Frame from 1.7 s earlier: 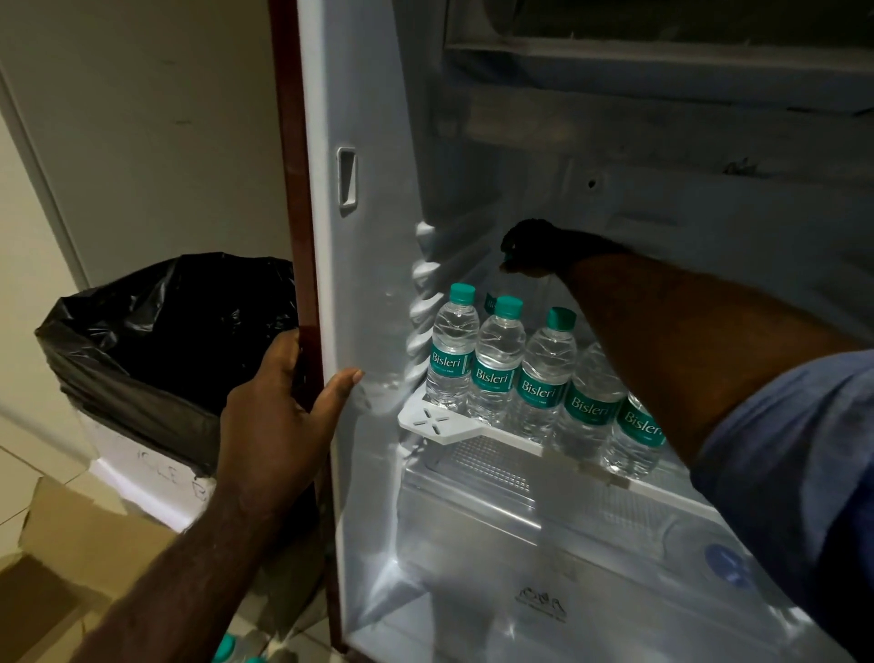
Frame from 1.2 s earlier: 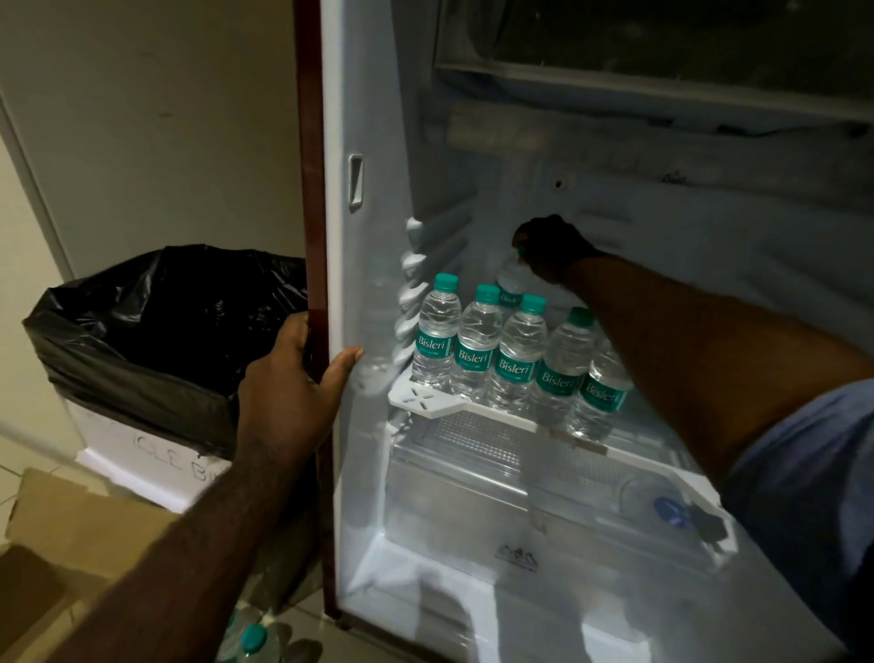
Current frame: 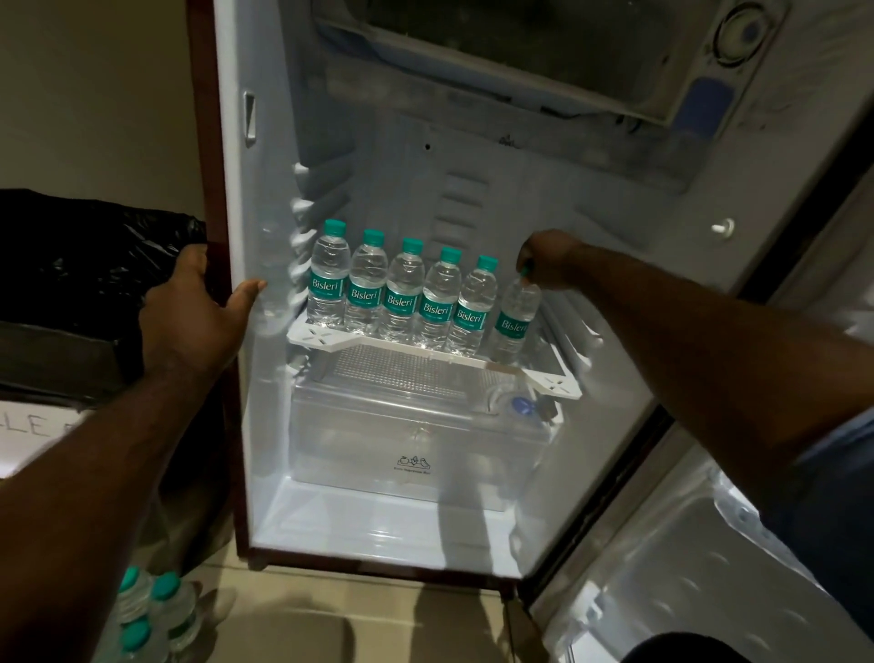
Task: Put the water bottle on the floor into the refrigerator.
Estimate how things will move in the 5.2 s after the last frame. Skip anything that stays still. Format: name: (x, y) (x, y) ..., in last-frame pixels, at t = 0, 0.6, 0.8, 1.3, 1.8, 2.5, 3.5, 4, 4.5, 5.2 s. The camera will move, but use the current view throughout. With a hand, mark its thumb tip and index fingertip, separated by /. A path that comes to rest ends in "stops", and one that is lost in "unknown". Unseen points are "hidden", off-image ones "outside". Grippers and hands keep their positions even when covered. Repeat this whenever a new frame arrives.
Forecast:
small water bottle with teal cap: hidden hidden hidden hidden hidden outside outside outside (229, 562) (321, 530)
small water bottle with teal cap: hidden hidden hidden hidden hidden outside outside outside (149, 620) (245, 635)
left hand: (262, 277)/(220, 262) (261, 277)/(218, 260) (261, 277)/(218, 260) (264, 278)/(226, 254) (88, 534)/(57, 487) outside outside outside (182, 540)/(143, 552) (266, 586)/(233, 599)
right hand: (526, 278)/(523, 269) (519, 277)/(519, 265) (514, 278)/(518, 258) (467, 287)/(466, 260) (239, 491)/(236, 475) outside outside (6, 653)/outside (240, 525)/(203, 507) (343, 508)/(313, 488)

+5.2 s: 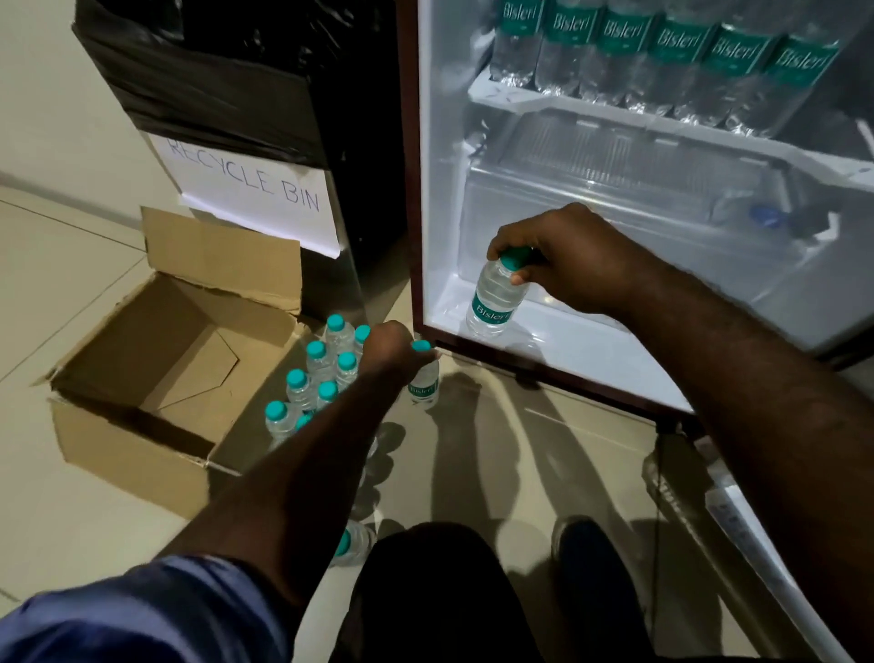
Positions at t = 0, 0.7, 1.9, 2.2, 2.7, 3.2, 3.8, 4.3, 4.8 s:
small water bottle with teal cap: (498, 291) (504, 306) outside outside outside outside outside stops
left hand: (437, 351)/(412, 354) (437, 357)/(408, 357) outside outside unknown
right hand: (521, 278)/(491, 254) (525, 296)/(499, 276) outside outside outside outside outside (484, 134)/(471, 122) (316, 441)/(308, 422)

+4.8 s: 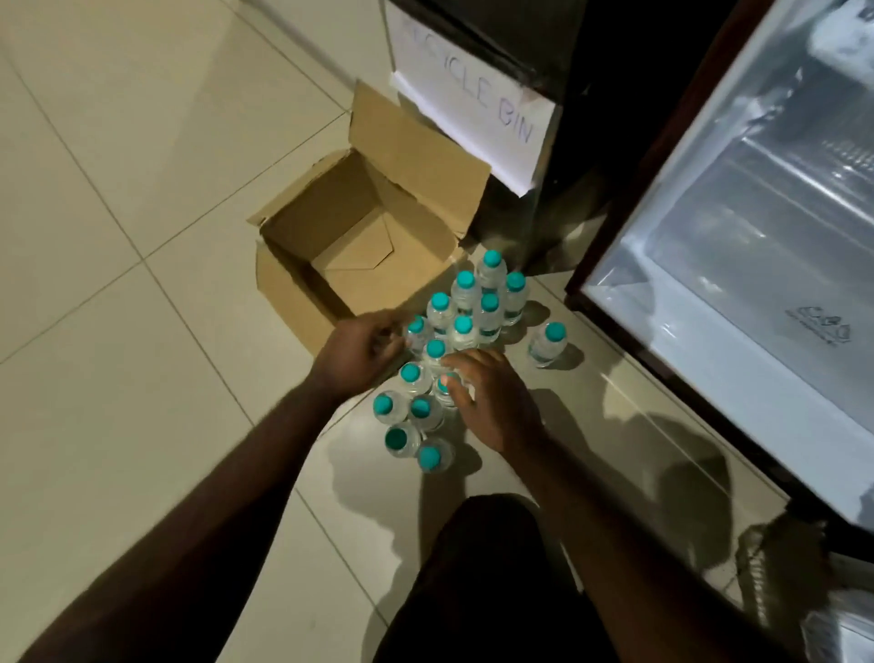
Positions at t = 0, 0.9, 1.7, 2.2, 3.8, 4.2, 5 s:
small water bottle with teal cap: (402, 440) (403, 454) (694, 226) hidden hidden outside outside
small water bottle with teal cap: (434, 457) (478, 448) outside hidden outside outside outside
left hand: (406, 344)/(409, 326) (410, 436)/(397, 419) (703, 203)/(678, 121) unknown
right hand: (444, 382)/(442, 360) (487, 450)/(486, 410) outside unknown

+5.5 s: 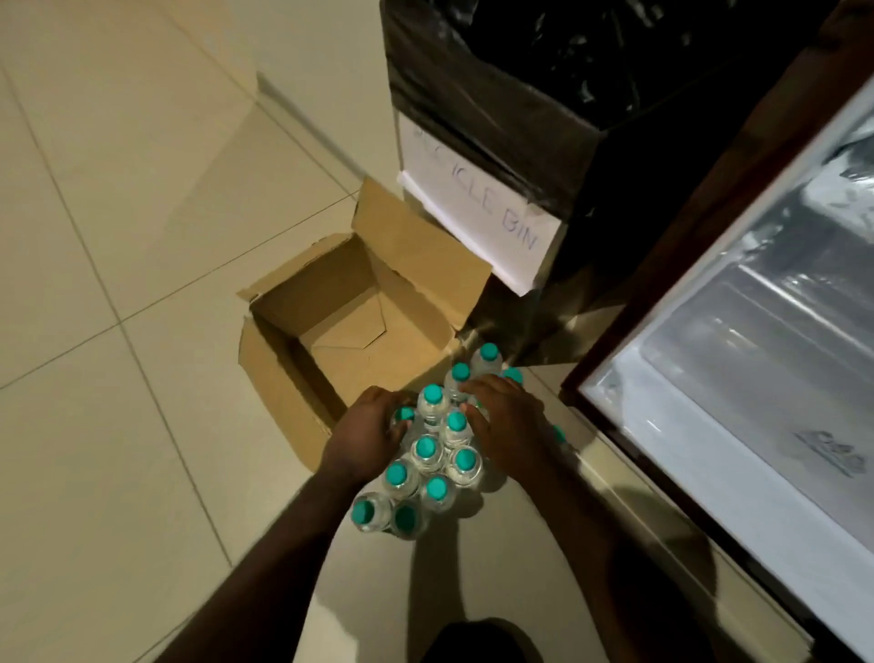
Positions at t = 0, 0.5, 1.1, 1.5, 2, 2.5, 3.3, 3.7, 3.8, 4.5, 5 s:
small water bottle with teal cap: (407, 422) (406, 429) (388, 431) (468, 459) (870, 478) hidden outside outside outside outside outside
small water bottle with teal cap: (433, 405) (425, 405) (437, 402) (613, 480) hidden hidden outside outside outside outside outside
left hand: (410, 417)/(412, 401) (410, 423)/(415, 397) (385, 434)/(377, 402) (482, 422)/(471, 377) outside unknown
right hand: (466, 412)/(465, 389) (431, 402)/(432, 392) (440, 390)/(451, 358) (631, 447)/(629, 403) unknown

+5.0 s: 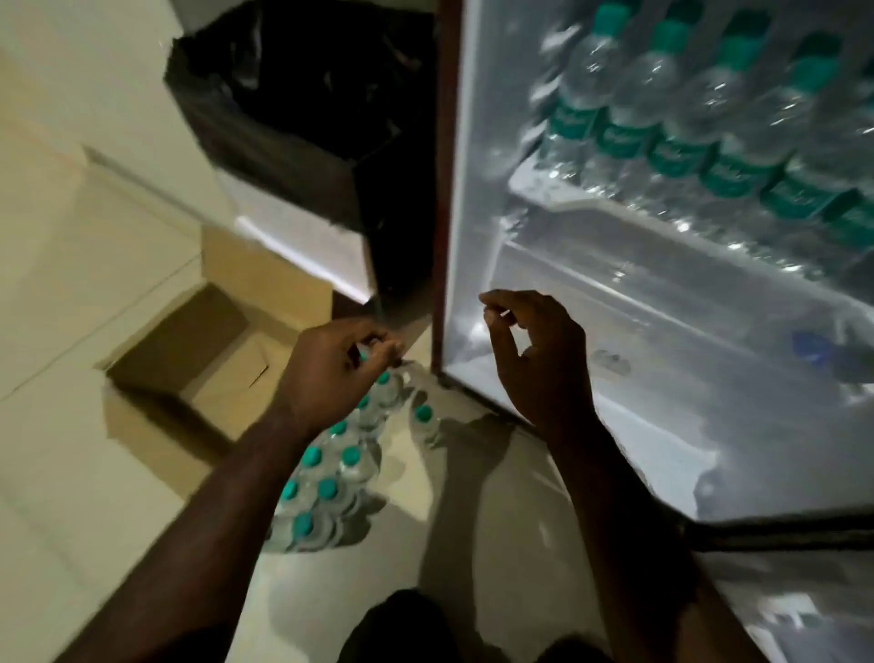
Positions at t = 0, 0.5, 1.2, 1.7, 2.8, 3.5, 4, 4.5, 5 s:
small water bottle with teal cap: (271, 544) (271, 544) (272, 544) (297, 564) (467, 436) (501, 449) (501, 449) hidden hidden
small water bottle with teal cap: (313, 529) (313, 529) (309, 538) (354, 548) (547, 408) (681, 261) outside outside outside
left hand: (397, 345)/(398, 344) (249, 518)/(248, 502) (264, 549)/(266, 521) (300, 571)/(297, 540) (469, 427)/(462, 410) (475, 194)/(440, 127) (473, 87)/(440, 1) (473, 88)/(432, 15) (475, 88)/(431, 12)
right hand: (498, 311)/(486, 298) (368, 442)/(363, 421) (292, 558)/(286, 517) (362, 556)/(355, 525) (574, 399)/(576, 375) (773, 284)/(789, 226) outside outside outside

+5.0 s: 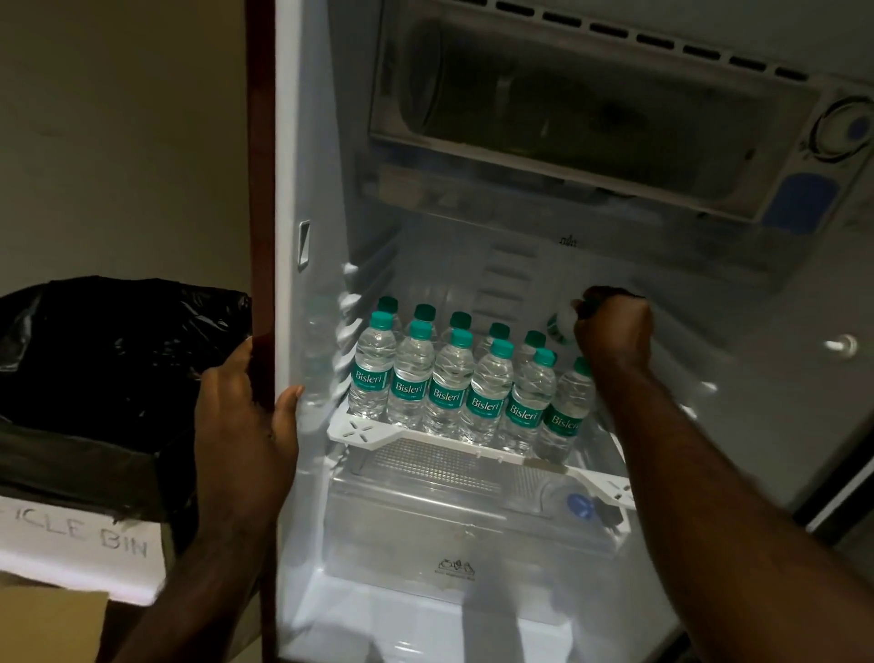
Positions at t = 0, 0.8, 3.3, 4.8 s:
small water bottle with teal cap: (567, 323) (561, 344) hidden (568, 374)
right hand: (583, 309)/(587, 295) (582, 333)/(551, 323) unknown

